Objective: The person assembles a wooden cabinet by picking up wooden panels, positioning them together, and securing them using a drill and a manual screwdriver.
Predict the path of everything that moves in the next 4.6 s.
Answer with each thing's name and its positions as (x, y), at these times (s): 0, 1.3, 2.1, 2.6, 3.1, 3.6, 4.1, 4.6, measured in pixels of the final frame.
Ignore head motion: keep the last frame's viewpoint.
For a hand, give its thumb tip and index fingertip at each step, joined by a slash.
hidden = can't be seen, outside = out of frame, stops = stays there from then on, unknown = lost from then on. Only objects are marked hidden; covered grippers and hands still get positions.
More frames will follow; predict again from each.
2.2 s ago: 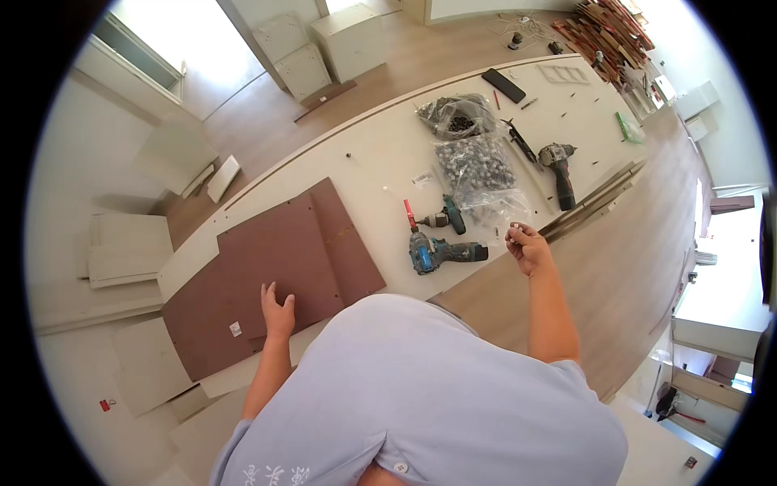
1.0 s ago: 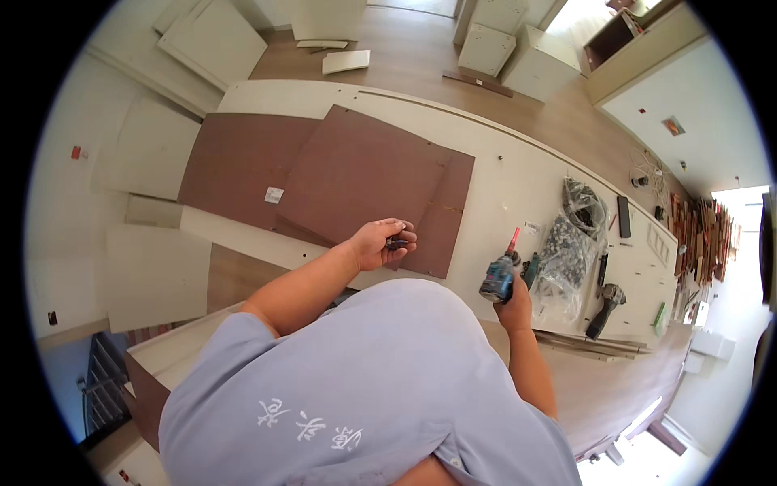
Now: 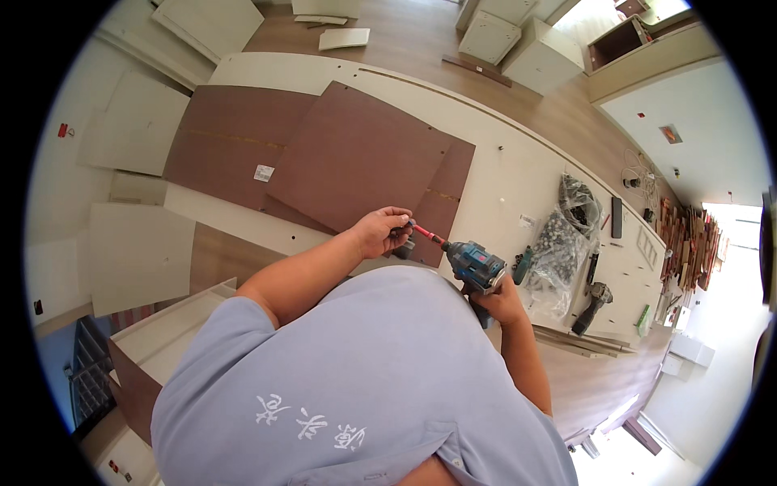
blue cordless drill with red bit: (475, 267) (489, 298) (437, 264) (443, 264) (440, 262) (411, 259) (414, 257) (426, 261)
handful of connector screws: (398, 231) (364, 192) (329, 189) (332, 190) (332, 190) (324, 199) (339, 212) (336, 203)
left hand: (406, 218)/(409, 216) (371, 197)/(375, 190) (335, 175)/(340, 178) (339, 177)/(342, 181) (340, 173)/(343, 181) (338, 168)/(349, 189) (358, 177)/(367, 209) (352, 167)/(365, 200)
right hand: (475, 295)/(468, 280) (478, 324)/(481, 294) (425, 282)/(427, 277) (424, 284)/(427, 275) (424, 283)/(427, 280) (382, 287)/(388, 254) (392, 283)/(392, 251) (403, 288)/(401, 254)

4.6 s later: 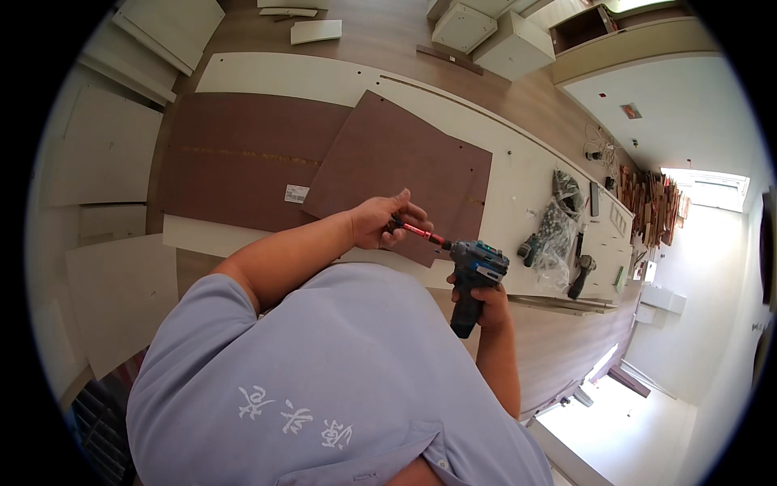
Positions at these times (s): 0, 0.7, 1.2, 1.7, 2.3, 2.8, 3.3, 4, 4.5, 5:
blue cordless drill with red bit: (477, 265) (511, 201) (509, 168) (507, 169) (454, 236) (454, 243) (461, 241) (502, 166) (498, 138) (495, 137)
handful of connector screws: (393, 225) (352, 202) (360, 206) (359, 205) (371, 201) (387, 205) (388, 201) (349, 211) (358, 211) (356, 209)
left hand: (407, 189)/(422, 219) (360, 192)/(365, 198) (364, 193)/(367, 199) (364, 193)/(367, 199) (373, 189)/(376, 190) (391, 189)/(391, 191) (387, 189)/(391, 192) (356, 212)/(365, 202) (363, 207)/(367, 203) (364, 206)/(368, 202)
right hand: (476, 294)/(463, 264) (503, 217)/(498, 208) (509, 187)/(506, 184) (506, 188)/(506, 187) (452, 264)/(445, 245) (447, 270)/(441, 251) (453, 266)/(448, 245) (491, 176)/(489, 176) (489, 153)/(490, 154) (489, 152)/(490, 152)

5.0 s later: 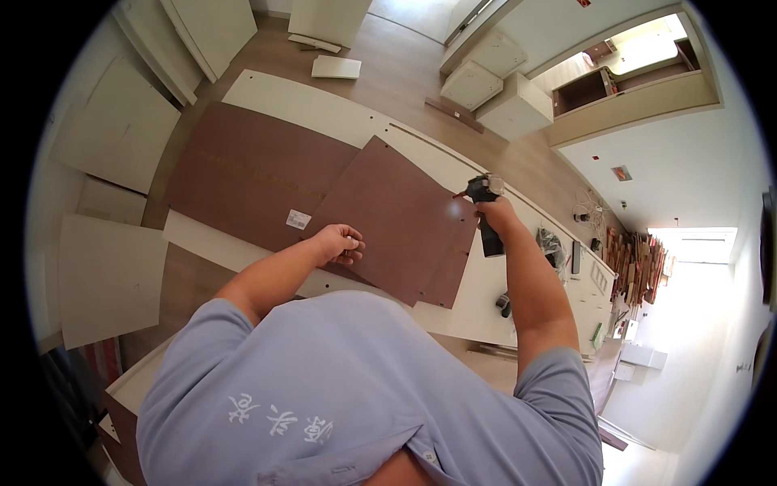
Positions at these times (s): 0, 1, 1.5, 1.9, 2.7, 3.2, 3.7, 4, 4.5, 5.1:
blue cordless drill with red bit: (483, 192) (476, 232) (434, 272) (428, 266) (414, 177) (395, 159) (394, 156) (383, 153) (468, 229) (476, 299)
handful of connector screws: (348, 244) (353, 272) (364, 240) (361, 234) hidden hidden hidden hidden hidden hidden
short brown notched panel: (391, 219) (389, 241) stops
left hand: (356, 243)/(360, 240) (354, 254)/(361, 261) (361, 222)/(371, 229) (357, 216)/(369, 221) (366, 248)/(364, 256) (366, 249)/(364, 258) (361, 245)/(357, 253) (357, 247)/(352, 256) (353, 238)/(348, 250) (344, 243)/(335, 247)
right hand: (476, 205)/(477, 206) (472, 253)/(471, 244) (427, 294)/(423, 277) (422, 289)/(418, 271) (411, 192)/(411, 190) (398, 179)/(404, 181) (395, 178)/(399, 177) (385, 174)/(388, 170) (468, 247)/(471, 220) (476, 313)/(485, 294)

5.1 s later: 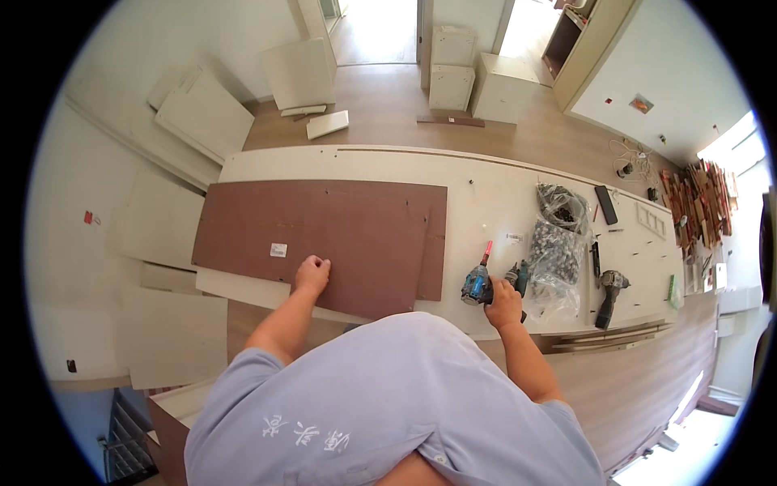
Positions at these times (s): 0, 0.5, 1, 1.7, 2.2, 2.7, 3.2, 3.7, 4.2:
left hand: (327, 262)/(324, 268) (346, 308)/(342, 293) (348, 313)/(351, 292) (243, 335)/(243, 330) (244, 349)/(244, 347) (231, 349)/(233, 350) (196, 354)/(200, 355) (168, 309)/(171, 310) (173, 255)/(178, 256)
right hand: (488, 304)/(492, 279) (485, 298)/(491, 273) (410, 293)/(404, 280) (296, 267)/(289, 238) (295, 270)/(284, 236) (294, 279)/(287, 233) (235, 243)/(237, 221) (230, 240)/(240, 225) (218, 190)/(226, 181)

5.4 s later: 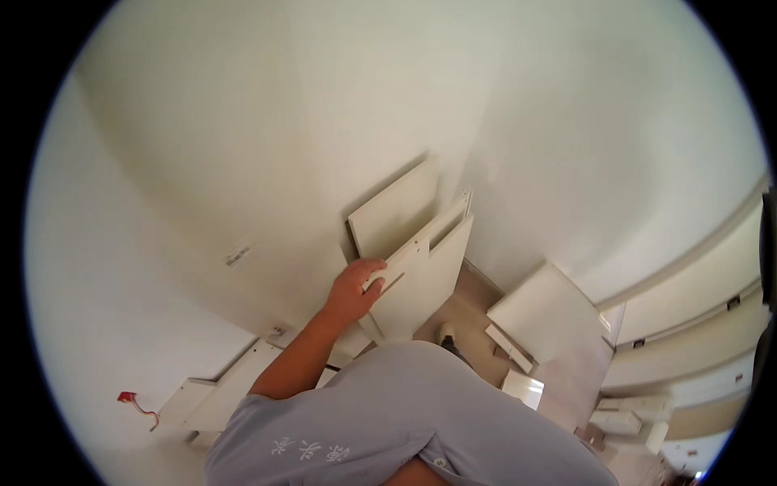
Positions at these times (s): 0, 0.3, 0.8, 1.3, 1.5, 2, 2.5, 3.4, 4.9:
long brown panel with label: hidden hidden (399, 176) (399, 176) (399, 176) (399, 176) (402, 196) (437, 183) (486, 164)
tall white panel: (395, 213) (403, 205) (408, 209) (404, 208) (398, 216) (425, 218) (437, 220) (450, 225) (447, 225)
white panel with edge holes: (443, 219) (446, 207) (446, 207) (437, 215) (437, 211) (445, 207) (465, 205) stops
wide white panel with edge holes: (427, 270) (458, 231) stops
left hand: (381, 281)/(381, 266) (373, 229)/(359, 207) (384, 242)/(364, 221) (420, 274)/(406, 249) (423, 266)/(408, 246) (431, 234)/(405, 227) (442, 253)/(422, 244) (439, 256)/(421, 251) (433, 251)/(418, 248)
right hand: (495, 397)/(496, 395) (524, 299)/(523, 299) (508, 260)/(505, 259) (448, 173)/(440, 166) (425, 194)/(412, 186) (435, 201)/(423, 196) (416, 194)/(406, 184) (447, 188)/(444, 181) (499, 166)/(503, 160)

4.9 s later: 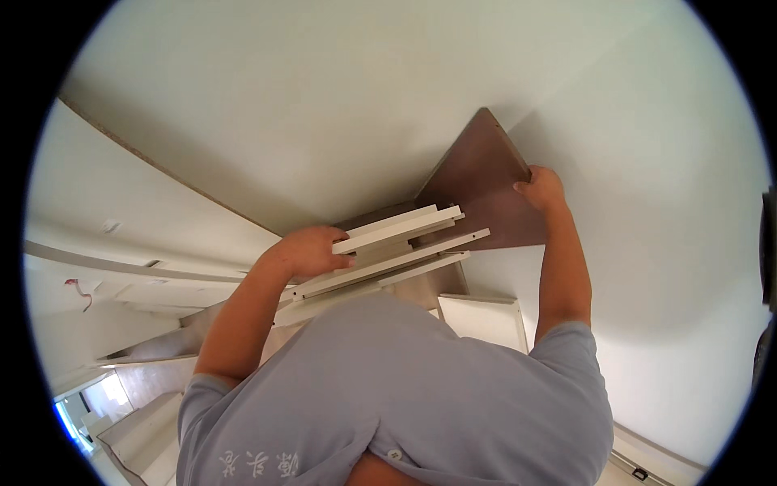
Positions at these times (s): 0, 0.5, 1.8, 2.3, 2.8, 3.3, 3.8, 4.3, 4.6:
long brown panel with label: (483, 188) (510, 259) (497, 369) (409, 430) outside outside outside hidden hidden
tall white panel: (395, 231) (384, 208) (349, 185) (349, 185) (349, 185) (349, 185) hidden hidden hidden
white panel with edge holes: (407, 256) (407, 256) (388, 235) (377, 232) hidden hidden hidden hidden hidden
wide white panel with edge holes: (419, 270) (419, 270) (407, 273) (355, 283) (355, 283) (355, 283) hidden hidden hidden
left hand: (350, 262)/(344, 243) (340, 229)/(327, 215) (344, 292)/(341, 266) (323, 361)/(321, 349) (288, 396)/(275, 378) (256, 412)/(245, 406) (199, 478)/(192, 467) (178, 484)/(177, 483) outside
right hand: (517, 185)/(528, 180) (536, 234)/(548, 233) (517, 362)/(529, 359) (493, 397)/(503, 390) (360, 444)/(353, 437) (230, 482)/(212, 481) unknown

